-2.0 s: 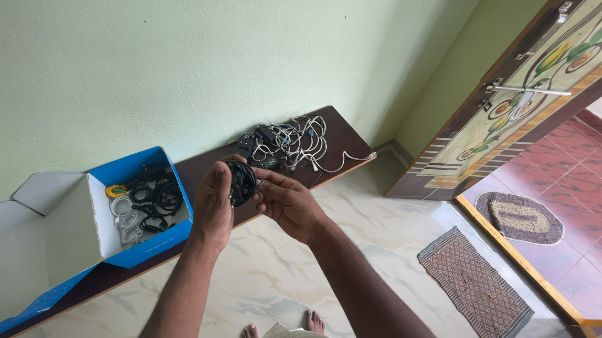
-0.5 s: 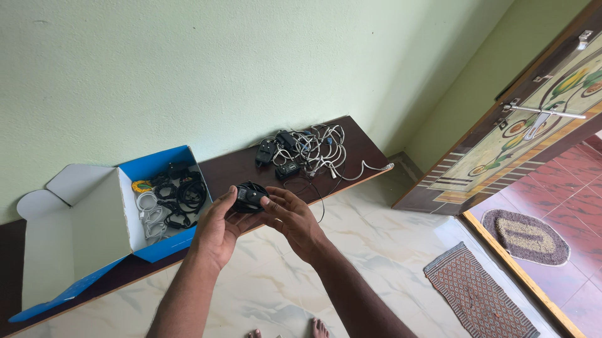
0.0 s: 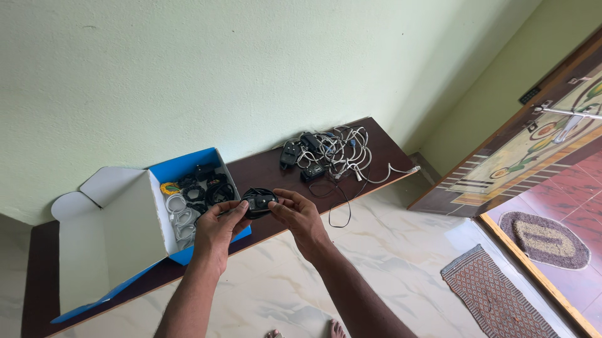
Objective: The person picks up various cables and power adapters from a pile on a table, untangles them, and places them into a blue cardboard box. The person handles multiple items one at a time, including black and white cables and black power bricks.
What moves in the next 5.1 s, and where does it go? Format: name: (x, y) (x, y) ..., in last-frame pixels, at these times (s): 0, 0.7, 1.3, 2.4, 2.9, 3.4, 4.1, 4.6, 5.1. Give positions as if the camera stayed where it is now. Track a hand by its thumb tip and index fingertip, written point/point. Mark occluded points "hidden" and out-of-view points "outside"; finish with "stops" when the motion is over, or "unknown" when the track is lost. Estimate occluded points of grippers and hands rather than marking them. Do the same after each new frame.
black power adapter with coiled cable: (259, 202) (218, 209) (222, 223) (226, 224) (223, 228) (217, 213) (221, 204) (230, 209) (230, 209)
left hand: (244, 205)/(240, 207) (206, 205)/(212, 213) (209, 214)/(214, 223) (204, 201)/(219, 221) (215, 218)/(221, 229) (208, 216)/(215, 204) (212, 205)/(220, 213) (227, 178)/(237, 182) (271, 167)/(277, 172)
right hand: (273, 202)/(273, 192) (222, 187)/(230, 200) (227, 210)/(227, 205) (218, 204)/(221, 208) (220, 219)/(222, 229) (217, 217)/(215, 209) (217, 206)/(219, 195) (261, 179)/(256, 172) (319, 173)/(308, 162)

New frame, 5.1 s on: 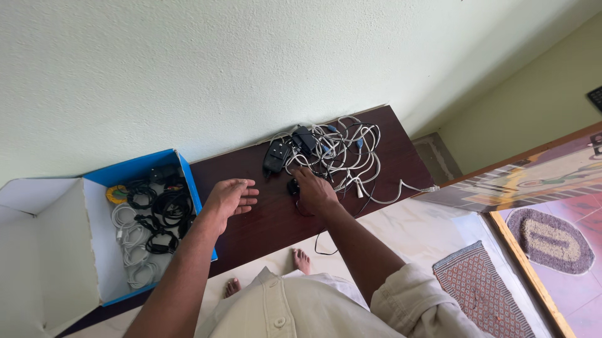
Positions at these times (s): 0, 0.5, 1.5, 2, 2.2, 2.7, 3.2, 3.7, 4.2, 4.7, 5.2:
black power adapter with white label and thin cord: (294, 187) (279, 180) (121, 136) (104, 132) (171, 130) (109, 146) (169, 137) (191, 143) (214, 153) (179, 133) (204, 181)
left hand: (244, 181)/(253, 184) (265, 183)/(247, 176) (101, 140)/(123, 123) (85, 134)/(116, 118) (155, 132)/(189, 128) (89, 147)/(119, 137) (155, 131)/(197, 144) (185, 139)/(195, 145) (205, 148)/(210, 156) (148, 114)/(183, 130) (202, 165)/(198, 176)
right hand: (305, 188)/(294, 172) (290, 188)/(276, 172) (313, 130)/(304, 127) (299, 155)/(327, 134) (233, 196)/(228, 151) (270, 177)/(269, 174) (209, 146)/(193, 136) (232, 158)/(237, 140) (246, 151)/(246, 123) (219, 165)/(214, 157) (222, 161)/(226, 160)

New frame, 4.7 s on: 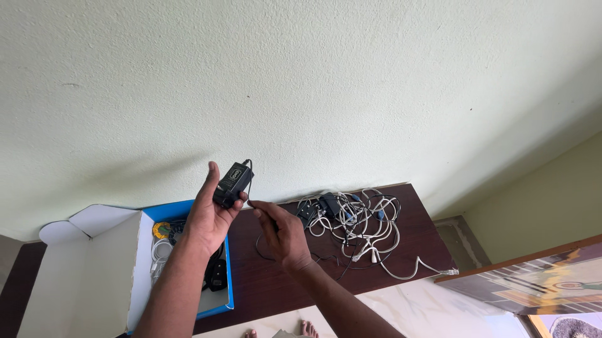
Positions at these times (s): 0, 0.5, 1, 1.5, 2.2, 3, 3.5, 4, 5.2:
black power adapter with white label and thin cord: (232, 184) (244, 225) (233, 193) (252, 213) (240, 204) (231, 193) (246, 205) (247, 204) (257, 183)
left hand: (212, 168)/(233, 180) (244, 211)/(239, 219) (232, 191)/(233, 187) (262, 221)/(251, 204) (246, 197)/(234, 198) (238, 190)/(220, 183) (259, 217)/(246, 195) (259, 215)/(247, 196) (253, 178)/(252, 180)
right hand: (259, 213)/(254, 205) (260, 209)/(263, 208) (263, 193)/(262, 194) (258, 198)/(253, 190) (260, 216)/(253, 209) (248, 201)/(252, 202) (260, 205)/(259, 210) (261, 193)/(262, 199) (269, 191)/(261, 193)

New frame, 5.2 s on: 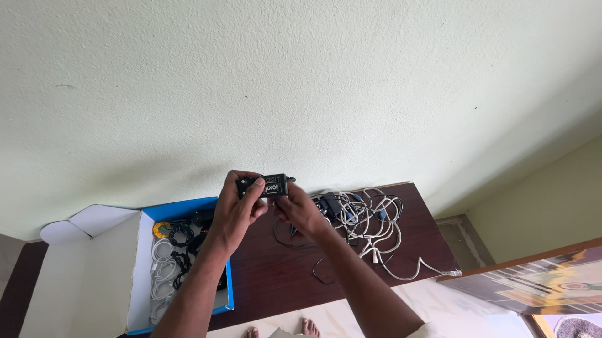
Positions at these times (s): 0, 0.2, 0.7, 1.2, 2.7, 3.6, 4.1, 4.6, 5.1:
black power adapter with white label and thin cord: (264, 186) (246, 178) (252, 190) (270, 204) (265, 201) (250, 194) (282, 208) (279, 206) (265, 194)
left hand: (260, 181)/(259, 183) (246, 173)/(235, 172) (250, 181)/(248, 181) (265, 196)/(263, 198) (265, 192)/(261, 193) (250, 184)/(240, 183) (283, 200)/(280, 198) (289, 212)/(275, 197) (274, 201)/(262, 189)
right hand: (275, 194)/(268, 196) (252, 222)/(251, 234) (269, 182)/(267, 180) (268, 186)/(267, 189) (275, 179)/(275, 177) (267, 215)/(268, 222) (289, 184)/(286, 184) (291, 203)/(283, 203) (283, 209)/(277, 220)

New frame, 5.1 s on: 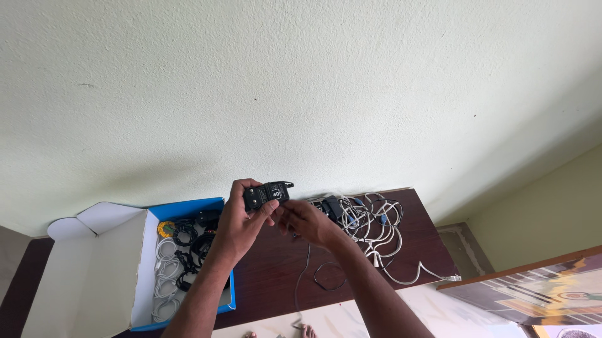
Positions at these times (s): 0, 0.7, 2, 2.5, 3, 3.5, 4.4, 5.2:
black power adapter with white label and thin cord: (266, 195) (270, 205) (256, 202) (263, 206) (275, 211) (275, 209) (270, 204) (282, 216)
left hand: (275, 202)/(264, 190) (278, 215)/(268, 197) (263, 201)/(253, 186) (276, 213)/(266, 203) (289, 226)/(278, 207) (275, 220)/(277, 200) (281, 204)/(279, 197) (296, 229)/(299, 199)
right hand: (284, 210)/(278, 221) (288, 185)/(287, 185) (282, 221)/(282, 229) (282, 190)/(281, 192) (287, 195)/(289, 196) (292, 195)/(289, 192) (302, 169)/(309, 169) (296, 186)/(302, 187)

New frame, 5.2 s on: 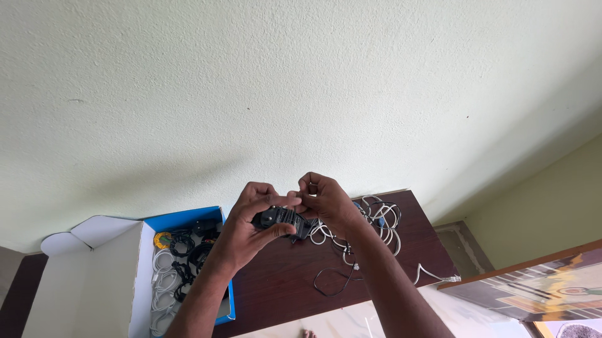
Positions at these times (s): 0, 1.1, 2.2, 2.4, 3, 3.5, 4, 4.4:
black power adapter with white label and thin cord: (279, 221) (244, 197) (256, 215) (256, 216) (255, 219) (257, 217) (260, 217) (250, 212)
left hand: (294, 234)/(296, 204) (248, 192)/(244, 184) (258, 193)/(262, 211) (260, 195)/(265, 215) (258, 198)/(261, 219) (258, 194)/(264, 217) (262, 195)/(270, 217) (253, 190)/(258, 215)
right hand: (294, 191)/(299, 191) (292, 197)/(291, 197) (277, 202)/(279, 192) (273, 208)/(276, 196) (281, 212)/(284, 201) (279, 207)/(278, 203) (278, 210)/(272, 205) (265, 216)/(267, 198)

